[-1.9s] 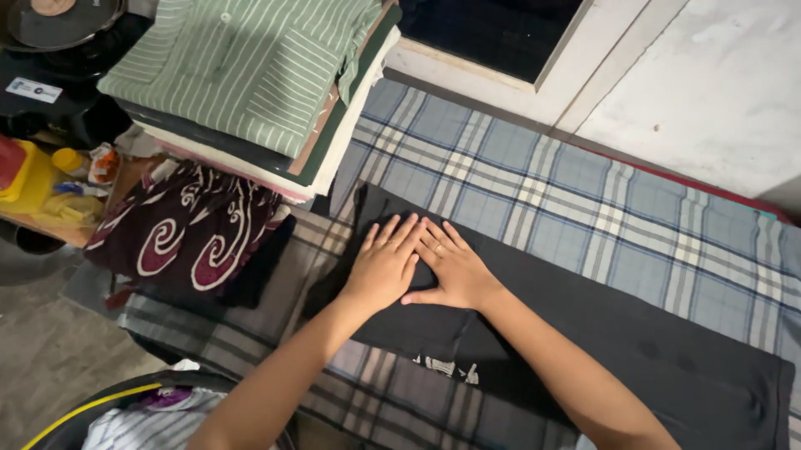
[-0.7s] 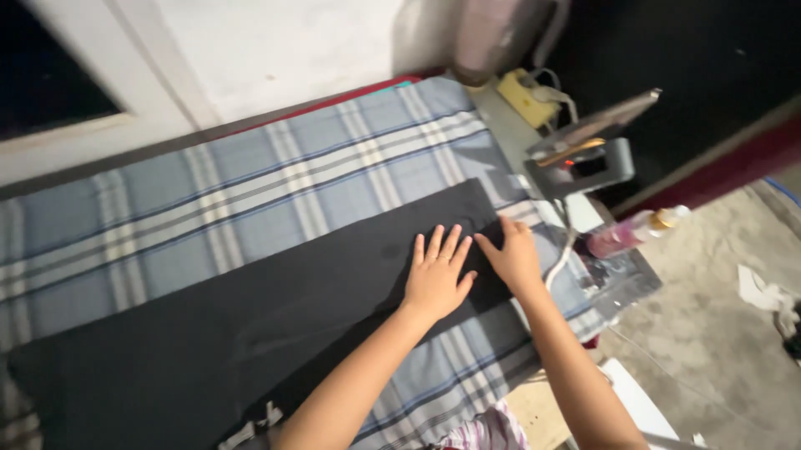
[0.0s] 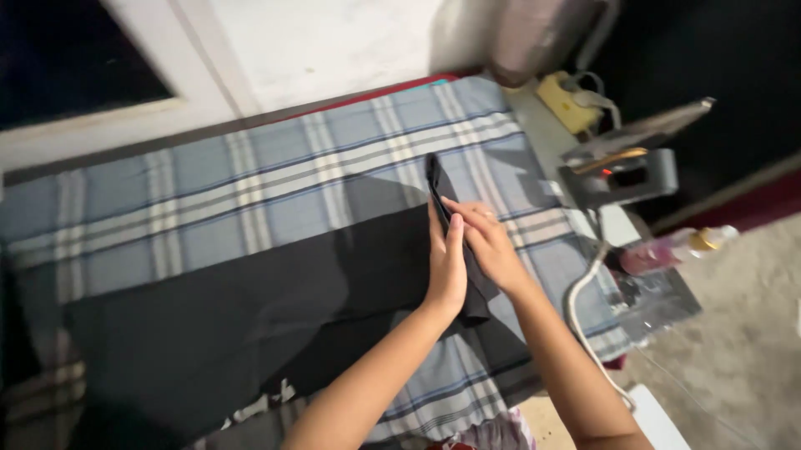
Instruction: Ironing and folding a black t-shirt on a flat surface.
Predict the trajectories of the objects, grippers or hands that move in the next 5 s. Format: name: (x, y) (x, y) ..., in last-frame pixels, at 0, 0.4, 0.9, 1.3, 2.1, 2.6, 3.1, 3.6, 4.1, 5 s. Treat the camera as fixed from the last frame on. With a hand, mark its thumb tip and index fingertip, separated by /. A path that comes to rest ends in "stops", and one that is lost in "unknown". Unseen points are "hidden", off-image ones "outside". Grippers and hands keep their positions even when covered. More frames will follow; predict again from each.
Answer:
black t-shirt: (269, 319) (237, 341) (230, 328) (237, 323) (219, 339) (219, 339) (219, 339) (219, 339) (216, 342) (427, 253)
left hand: (455, 217)/(442, 192) (265, 240)/(289, 209) (80, 338)/(98, 313) (71, 349)/(82, 320) (114, 407)/(99, 366) (166, 304)/(140, 275) (309, 334)/(291, 286) (365, 396)/(375, 351) (368, 373)/(364, 355) (508, 240)/(509, 225)
right hand: (463, 229)/(447, 206) (296, 242)/(289, 199) (85, 365)/(95, 307) (109, 362)/(110, 319) (232, 445)/(192, 397) (274, 267)/(275, 229) (308, 233)/(310, 228) (291, 271)/(270, 249) (315, 250)/(316, 228) (509, 170)/(510, 147)

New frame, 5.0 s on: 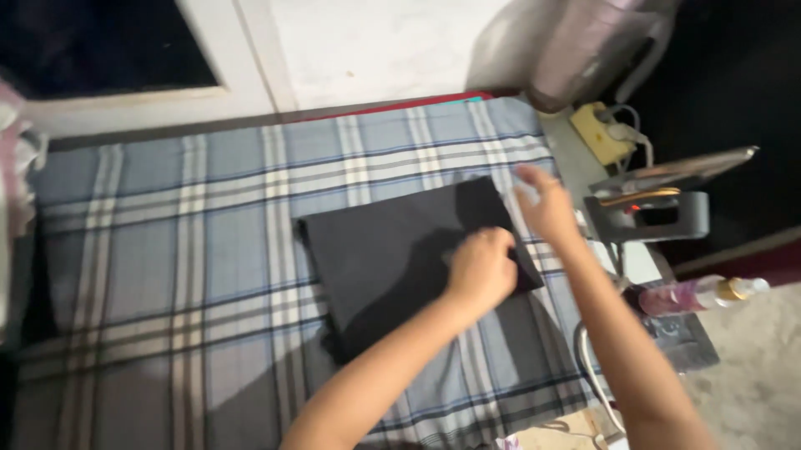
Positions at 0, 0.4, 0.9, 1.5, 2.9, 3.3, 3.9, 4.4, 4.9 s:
gray clothes iron: (657, 202) (657, 202) (657, 202) (657, 202) (657, 202) (657, 202) (657, 202) (650, 196) (495, 203)
pink spray bottle: (695, 295) (695, 295) (695, 295) (667, 297) (544, 255) (580, 320) (690, 306) (685, 290) (685, 290)
left hand: (506, 259)/(508, 245) (408, 240)/(393, 208) (557, 260)/(564, 221) (615, 292)/(634, 256) (366, 244)/(355, 215) (409, 256)/(400, 222) (608, 335)/(625, 297) (581, 290)/(590, 245) (389, 238)/(372, 207)
right hand: (516, 189)/(519, 167) (473, 223)/(478, 194) (649, 247)/(720, 242) (697, 287)/(799, 300) (517, 244)/(525, 205) (561, 301)/(573, 261) (691, 296)/(794, 301) (643, 213)/(703, 211) (475, 194)/(501, 175)

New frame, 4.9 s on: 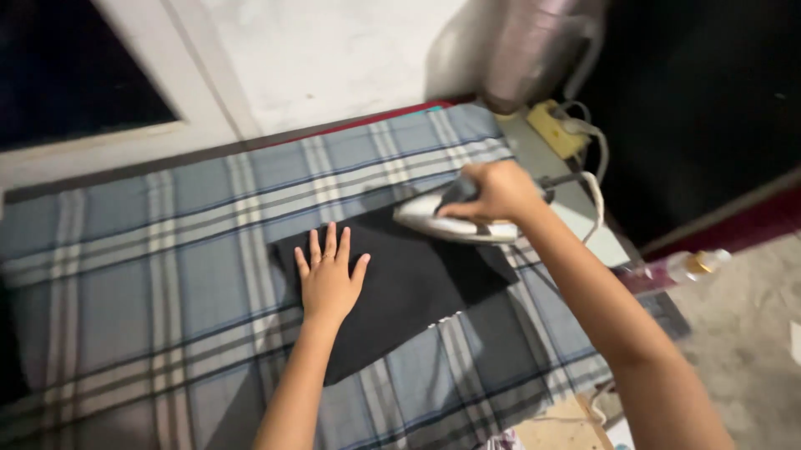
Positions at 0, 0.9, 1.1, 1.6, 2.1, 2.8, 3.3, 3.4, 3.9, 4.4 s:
gray clothes iron: (466, 212) (339, 234) (370, 226) (407, 279) (400, 296) (371, 289) (450, 266) (471, 273) (468, 282) (443, 247)
left hand: (367, 257)/(346, 229) (250, 254)/(241, 231) (276, 254)/(270, 226) (310, 263)/(307, 241) (303, 261)/(306, 243) (261, 258)/(264, 234) (342, 277)/(339, 248) (351, 276)/(340, 249) (353, 277)/(339, 248) (349, 277)/(324, 245)
right hand: (444, 206)/(468, 184) (311, 255)/(331, 212) (339, 242)/(357, 202) (368, 298)/(404, 268) (373, 335)/(398, 301) (324, 299)/(362, 271) (419, 263)/(458, 246) (447, 288)/(469, 261) (446, 310)/(472, 285) (410, 260)/(439, 235)

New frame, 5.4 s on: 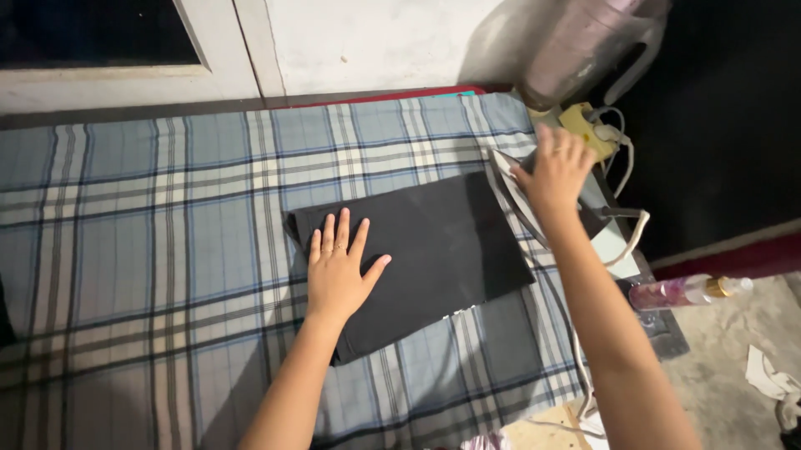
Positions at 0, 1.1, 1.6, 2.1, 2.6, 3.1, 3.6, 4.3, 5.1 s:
black t-shirt: (411, 262) (348, 329) (355, 298) (360, 206) (354, 220) (375, 242) stops
pink spray bottle: (685, 292) (685, 292) (685, 292) (685, 292) (685, 292) (685, 292) (685, 292) (649, 276) (604, 255)
left hand: (386, 258)/(364, 219) (260, 240)/(317, 231) (247, 239)/(336, 186) (290, 162)/(283, 133) (323, 302)/(303, 268) (364, 314)/(353, 286) (353, 202)/(330, 165) (639, 297)/(683, 262) (487, 222)/(498, 182)
right hand: (509, 167)/(553, 138) outside/(325, 423) (468, 253)/(416, 266) (409, 161)/(427, 128) (409, 271)/(435, 258) (446, 267)/(461, 237) (377, 181)/(391, 150) (674, 277)/(764, 282) (596, 260)/(665, 213)

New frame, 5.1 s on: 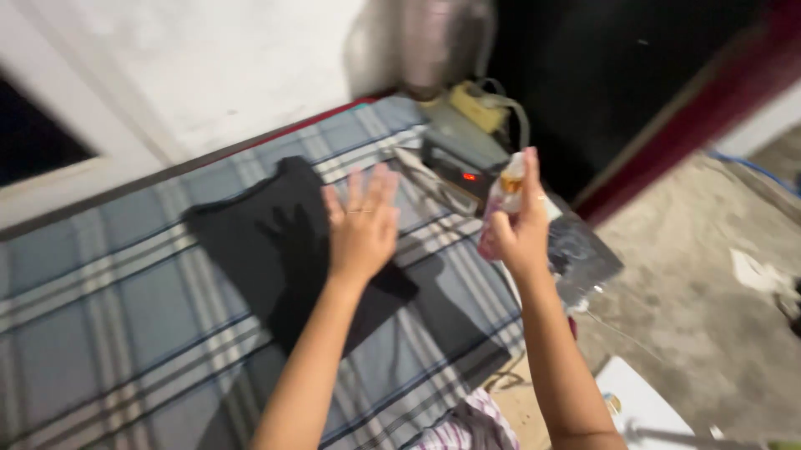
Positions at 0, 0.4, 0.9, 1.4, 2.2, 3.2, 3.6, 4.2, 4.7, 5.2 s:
gray clothes iron: (451, 177) (451, 177) (451, 177) (451, 177) (451, 177) (419, 185) (335, 228) (319, 211) (281, 274) (313, 328)
pink spray bottle: (503, 206) (345, 232) (335, 277) (432, 288) (578, 220) (571, 210) stops
left hand: (397, 211)/(392, 172) (244, 257)/(220, 234) (227, 255)/(208, 235) (279, 249)/(265, 224) (544, 282)/(549, 243) (306, 243)/(287, 218) (249, 246)/(218, 230) (221, 250)/(206, 227) (154, 260)/(132, 237) (143, 263)/(131, 237)
right hand: (501, 212)/(541, 153) (343, 230)/(322, 182) (337, 282)/(309, 241) (418, 295)/(419, 256) (558, 220)/(627, 196) (406, 167)/(411, 158) (309, 187)/(332, 193) (298, 173)/(319, 174) (236, 261)/(248, 233) (279, 327)/(293, 299)

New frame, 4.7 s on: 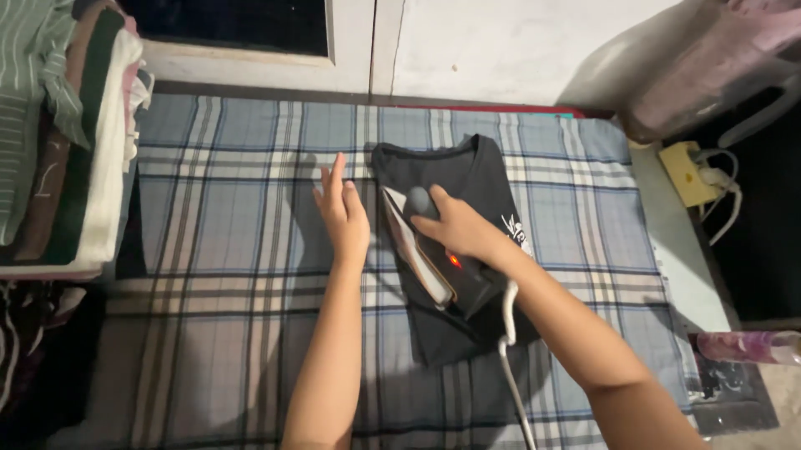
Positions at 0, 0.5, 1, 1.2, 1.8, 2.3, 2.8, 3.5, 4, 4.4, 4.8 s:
gray clothes iron: (441, 250) (453, 316) (436, 345) (497, 286) (534, 338) (551, 287) (536, 249) (705, 213) (720, 244) (677, 266) (702, 280)
left hand: (349, 184)/(343, 156) (343, 182)/(342, 156) (320, 183)/(325, 159) (381, 193)/(383, 164) (444, 224)/(450, 191) (450, 232)/(452, 202) (450, 232)/(451, 203) (531, 248)/(532, 218) (603, 320)/(597, 319) (535, 273)/(522, 284) (516, 253)/(515, 252)
right hand: (415, 220)/(432, 200) (434, 302)/(450, 281) (422, 328)/(436, 304) (483, 263)/(501, 251) (534, 333)/(527, 304) (548, 254)/(550, 252) (532, 213)/(537, 212) (741, 233)/(754, 210) (764, 270)/(766, 261) (697, 232)/(688, 222) (703, 241)/(694, 231)

